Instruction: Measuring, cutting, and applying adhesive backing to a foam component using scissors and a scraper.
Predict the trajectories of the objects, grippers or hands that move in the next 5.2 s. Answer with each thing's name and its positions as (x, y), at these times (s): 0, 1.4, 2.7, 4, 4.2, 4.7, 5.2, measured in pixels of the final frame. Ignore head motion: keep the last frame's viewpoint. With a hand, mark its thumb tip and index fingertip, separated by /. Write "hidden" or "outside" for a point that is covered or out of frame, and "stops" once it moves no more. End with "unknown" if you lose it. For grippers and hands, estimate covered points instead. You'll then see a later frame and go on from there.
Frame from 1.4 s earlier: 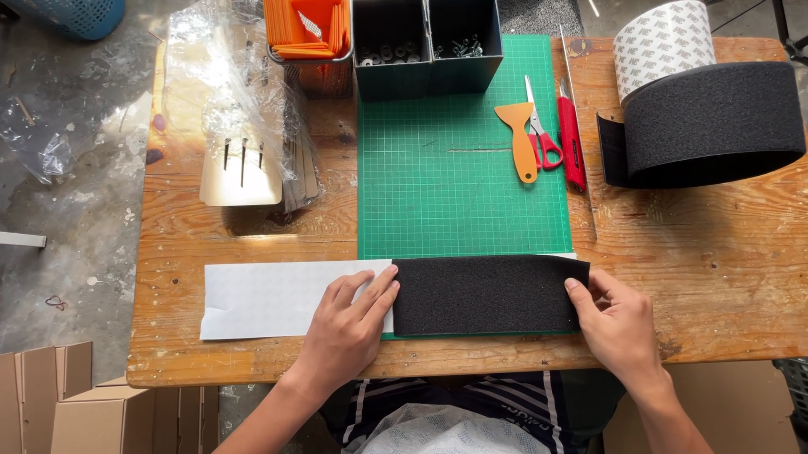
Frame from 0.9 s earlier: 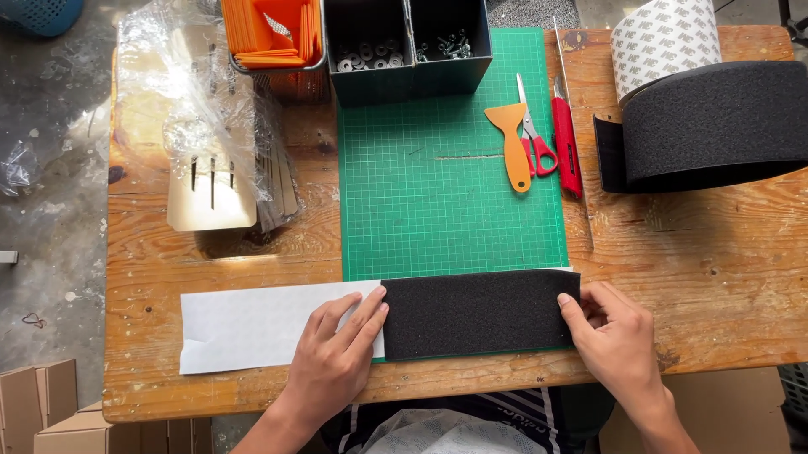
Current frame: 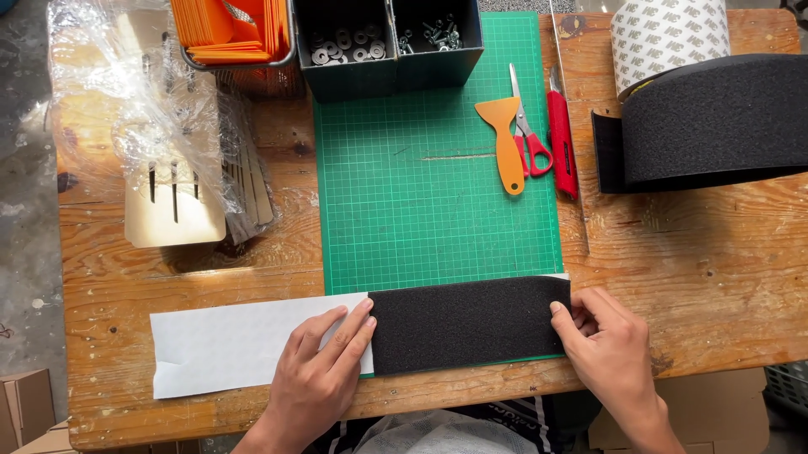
black foam strip with white patterned adhesive backing: (370, 333) (371, 341) (353, 317) (358, 278) (360, 277) (351, 282) (343, 286)
orange plastic scraper: (504, 141) (504, 141) (504, 141) (539, 283) (541, 283) (499, 276) (418, 273)
left hand: (358, 344)/(372, 321) (358, 355)/(373, 334) (287, 327)/(302, 304) (573, 405)/(549, 332) (580, 410)/(551, 336) (578, 420)/(549, 339) (575, 419)/(547, 339)
right hand: (558, 306)/(569, 324) (556, 330)/(552, 285) (531, 306)/(553, 296) (553, 300)/(533, 286) (561, 298)/(538, 287) (520, 295)/(501, 287) (429, 286)/(416, 280)

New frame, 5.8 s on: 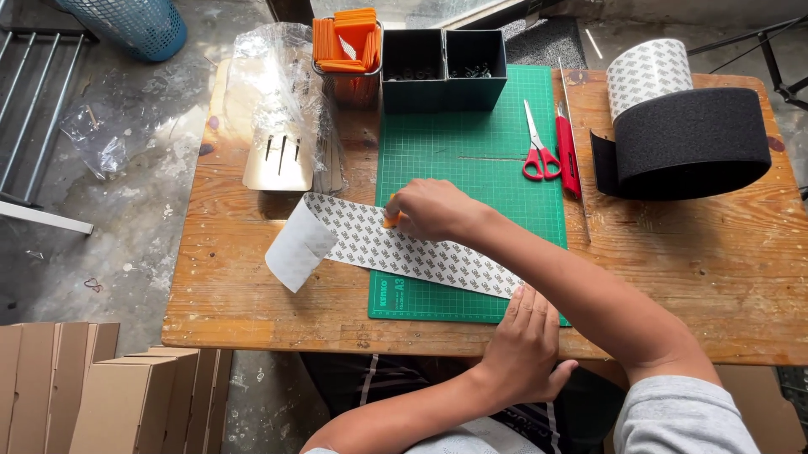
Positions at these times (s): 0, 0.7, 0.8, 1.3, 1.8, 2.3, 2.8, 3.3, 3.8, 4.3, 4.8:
black foam strip with white patterned adhesive backing: (385, 242) (380, 239) (383, 239) (379, 238) (378, 239) (376, 247) (373, 247) (373, 247) (381, 247) (401, 253) (398, 252)
orange plastic scraper: (393, 218) (512, 261) (537, 273) (543, 282) (532, 277) (497, 272) (432, 261) (381, 252) (415, 233) (540, 278) (509, 261)
left hand: (575, 366)/(552, 301) (577, 379)/(574, 317) (578, 388)/(572, 323) (580, 389)/(572, 323) (588, 374)/(563, 321) (585, 371)/(562, 326) (581, 370)/(560, 330) (575, 369)/(556, 330) (566, 371)/(557, 335) (584, 370)/(583, 319) (584, 381)/(579, 331)
right hand: (398, 226)/(390, 223) (521, 275)/(506, 268) (548, 287)/(532, 281) (561, 295)/(541, 295) (545, 293)/(533, 293) (514, 284)/(494, 288) (451, 271)/(437, 275) (395, 256)/(381, 263) (416, 246)/(404, 242) (538, 296)/(534, 291) (507, 276)/(508, 280)

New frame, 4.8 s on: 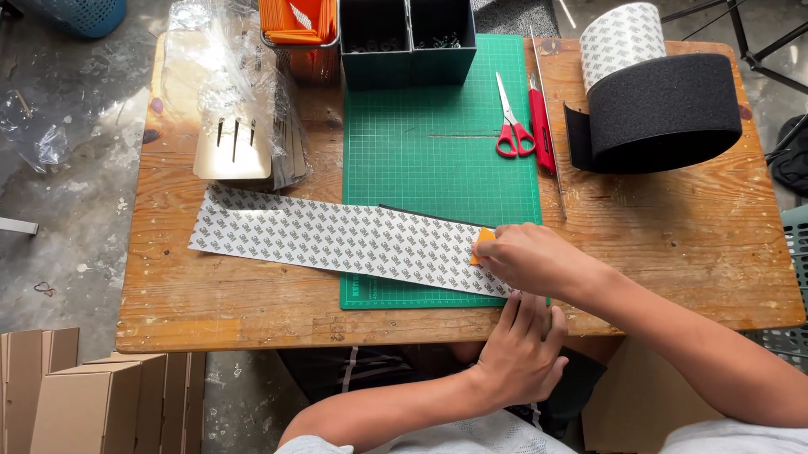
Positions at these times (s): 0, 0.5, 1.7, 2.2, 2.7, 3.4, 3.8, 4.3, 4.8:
black foam strip with white patterned adhesive backing: (369, 241) (367, 242) (361, 232) (361, 231) (359, 232) (359, 226) (357, 225) (356, 229) (358, 235)
orange plastic scraper: (484, 245) (444, 227) (515, 263) (519, 278) (506, 274) (441, 265) (374, 244) (363, 241) (528, 229)
left hand: (560, 361)/(555, 312) (562, 363)/(555, 314) (556, 364)/(562, 309) (558, 383)/(567, 323) (555, 371)/(558, 309) (548, 353)/(550, 332) (552, 362)/(543, 329) (538, 360)/(535, 327) (401, 246)/(406, 208)
right hand: (482, 260)/(483, 264) (459, 241)/(455, 243) (519, 286)/(510, 277) (527, 297)/(522, 294) (522, 293)/(522, 291) (451, 282)/(455, 282) (391, 258)/(394, 264) (361, 256)/(362, 248) (515, 232)/(510, 207)

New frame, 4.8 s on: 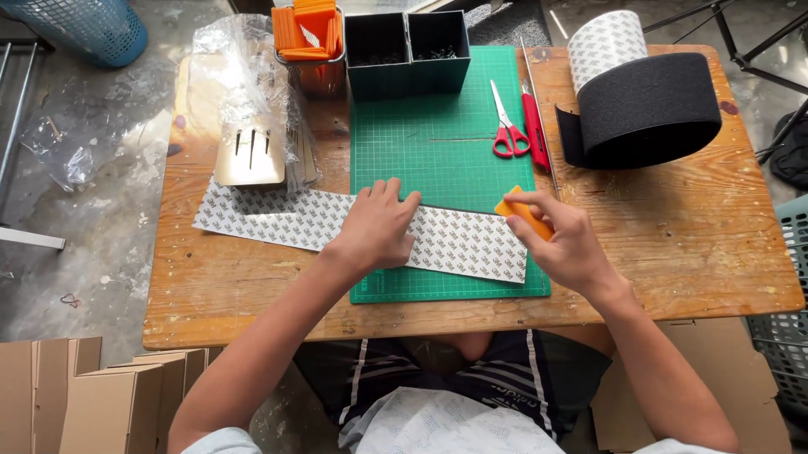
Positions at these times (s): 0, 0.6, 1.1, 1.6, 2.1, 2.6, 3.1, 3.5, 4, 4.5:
black foam strip with white patterned adhesive backing: (366, 230) (461, 255) (509, 262) (516, 273) (512, 268) (502, 255) (508, 255) stops
orange plastic scraper: (524, 214) (514, 229) (508, 228) (494, 225) (432, 202) (393, 168) (521, 221) (529, 231) (484, 202) (380, 156)
left hand: (407, 240)/(410, 203) (440, 206)/(439, 210) (484, 259)/(483, 263) (517, 322)/(516, 265) (522, 344)/(512, 279) (524, 329)/(511, 271) (530, 302)/(518, 256) (551, 314)/(524, 255) (554, 324)/(523, 258) (551, 323)/(525, 260)
right hand: (512, 218)/(506, 195) (500, 231)/(493, 205) (508, 236)/(501, 225) (498, 244)/(500, 233) (439, 201)/(446, 209) (391, 171)/(394, 174) (508, 229)/(514, 225) (526, 243)/(528, 241) (478, 216)/(482, 214) (395, 152)/(399, 166)

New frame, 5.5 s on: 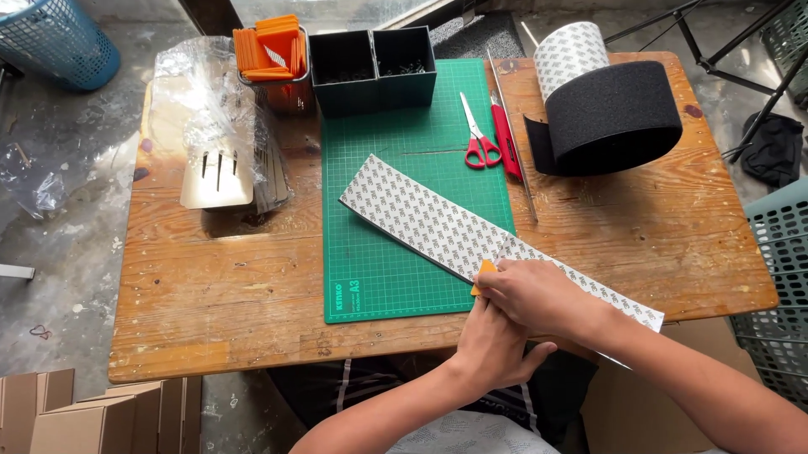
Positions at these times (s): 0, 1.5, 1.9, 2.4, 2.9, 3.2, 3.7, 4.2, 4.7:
black foam strip with white patterned adhesive backing: (495, 260) (489, 255) (484, 259) (493, 248) (491, 245) (491, 246) (517, 266) (537, 221) (537, 223)
orange plastic scraper: (484, 277) (345, 183) (386, 177) (498, 257) (500, 256) (485, 225) (456, 231) (410, 280) (408, 270)
left hand: (554, 346)/(538, 298) (553, 362)/(532, 304) (501, 321)/(491, 301) (492, 324)/(476, 276) (490, 324)/(477, 274) (488, 326)/(475, 276) (514, 332)/(497, 277) (519, 317)/(504, 261) (519, 318)/(504, 262)
right hand: (484, 291)/(489, 294) (360, 198)/(350, 211) (370, 187)/(370, 179) (493, 269)/(492, 264) (499, 260)/(496, 269) (487, 231)/(494, 239) (456, 243)/(457, 233) (408, 276)/(406, 268) (407, 288)/(402, 278)

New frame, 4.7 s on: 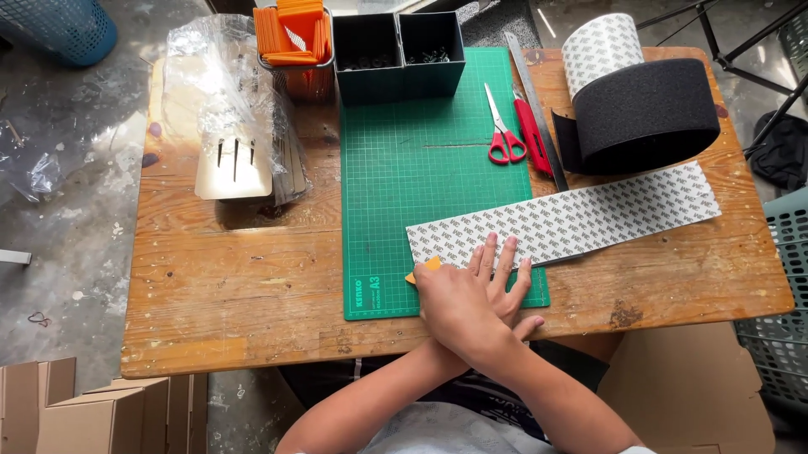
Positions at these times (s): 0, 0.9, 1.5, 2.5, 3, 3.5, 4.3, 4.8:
black foam strip with white patterned adhesive backing: (564, 226) (567, 226) (573, 242) (539, 282) (540, 293) (539, 305) (536, 286) (531, 225)
orange plastic scraper: (425, 269) (432, 281) (418, 225) (470, 208) (470, 208) (470, 208) (489, 116) (510, 110)
red-handled scissors: (500, 129) (500, 129) (500, 129) (499, 126) (509, 144) (494, 178) (487, 102) (516, 176)
left hand: (542, 322)/(528, 265) (537, 322)/(530, 262) (529, 324)/(527, 272) (473, 315)/(485, 289) (470, 306)/(476, 297) (473, 299)/(467, 303) (469, 272)/(463, 273) (466, 192)/(466, 197)
right hand: (429, 289)/(424, 279) (426, 274)/(421, 261) (411, 247)/(409, 232) (491, 151)/(507, 149) (506, 173)/(523, 161) (504, 200)/(504, 189) (500, 125)/(508, 109) (536, 202)/(539, 169)

